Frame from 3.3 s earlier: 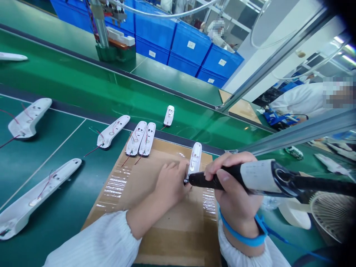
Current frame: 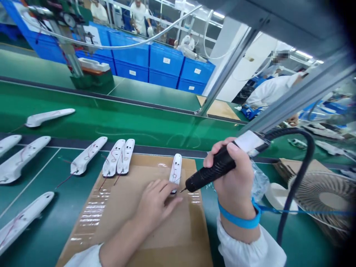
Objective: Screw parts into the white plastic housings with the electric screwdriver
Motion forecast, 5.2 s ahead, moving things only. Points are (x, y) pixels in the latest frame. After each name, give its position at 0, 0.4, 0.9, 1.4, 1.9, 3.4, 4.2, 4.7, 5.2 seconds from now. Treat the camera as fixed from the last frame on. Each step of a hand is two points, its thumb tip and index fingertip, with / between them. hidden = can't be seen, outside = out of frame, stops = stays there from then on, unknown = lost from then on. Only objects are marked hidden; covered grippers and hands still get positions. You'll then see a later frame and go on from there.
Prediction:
black electric screwdriver: (224, 161) (235, 168) (225, 174) (221, 177) (212, 180) (196, 169) (302, 166) (244, 152) (224, 153)
white plastic housing with wires: (49, 116) (49, 116) (49, 116) (49, 116) (49, 116) (49, 116) (141, 131) (143, 144) (145, 164)
left hand: (179, 194)/(178, 191) (176, 191)/(180, 192) (178, 192)/(173, 200) (177, 194)/(174, 201) (170, 192)/(170, 194) (166, 192)/(166, 192) (135, 137)/(129, 137) unknown
right hand: (227, 142)/(224, 148) (239, 150)/(235, 151) (227, 160)/(224, 160) (215, 164)/(218, 164) (205, 170)/(209, 171) (178, 166)/(189, 162) (290, 149)/(298, 149) (232, 139)/(234, 142) (215, 142)/(218, 144)

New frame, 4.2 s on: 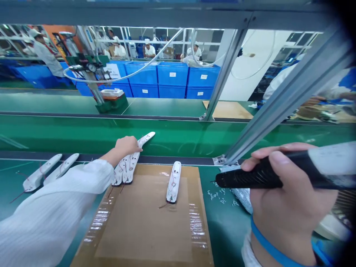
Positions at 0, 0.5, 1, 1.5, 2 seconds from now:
black electric screwdriver: (286, 171) (236, 157) (218, 159) (226, 180) (218, 192)
white plastic housing with wires: (141, 142) (140, 155) (139, 173) (130, 175) (130, 175)
right hand: (269, 151)/(281, 151) (220, 144)/(226, 146) (205, 148)/(212, 150) (214, 166)/(222, 163) (201, 183)/(212, 180)

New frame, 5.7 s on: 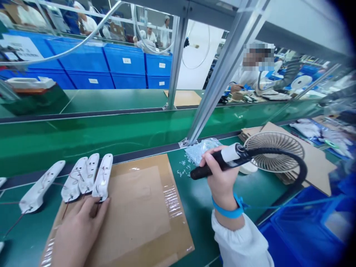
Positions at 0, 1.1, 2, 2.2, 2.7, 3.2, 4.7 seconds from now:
black electric screwdriver: (218, 162) (171, 173) (146, 173) (145, 172) (144, 172) (150, 169) (207, 158)
white plastic housing with wires: (102, 177) (145, 173) stops
left hand: (105, 201)/(102, 205) (150, 196)/(152, 200) (146, 194)/(146, 184) (146, 195)/(146, 185) (146, 196)/(146, 188) (147, 195)/(146, 188) (144, 190)/(144, 185)
right hand: (205, 153)/(215, 152) (160, 168)/(168, 164) (135, 170)/(141, 166) (134, 169)/(139, 166) (132, 170)/(139, 165) (136, 171)/(142, 164) (196, 149)/(208, 149)

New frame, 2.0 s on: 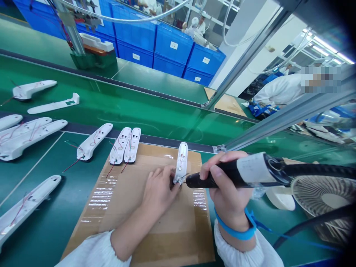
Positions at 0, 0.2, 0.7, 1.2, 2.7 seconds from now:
black electric screwdriver: (231, 174) (221, 170) (213, 168) (215, 167) (275, 179)
right hand: (212, 164)/(224, 164) (203, 161)/(214, 161) (196, 160)/(208, 159) (193, 161)/(205, 158) (262, 164)/(276, 170)

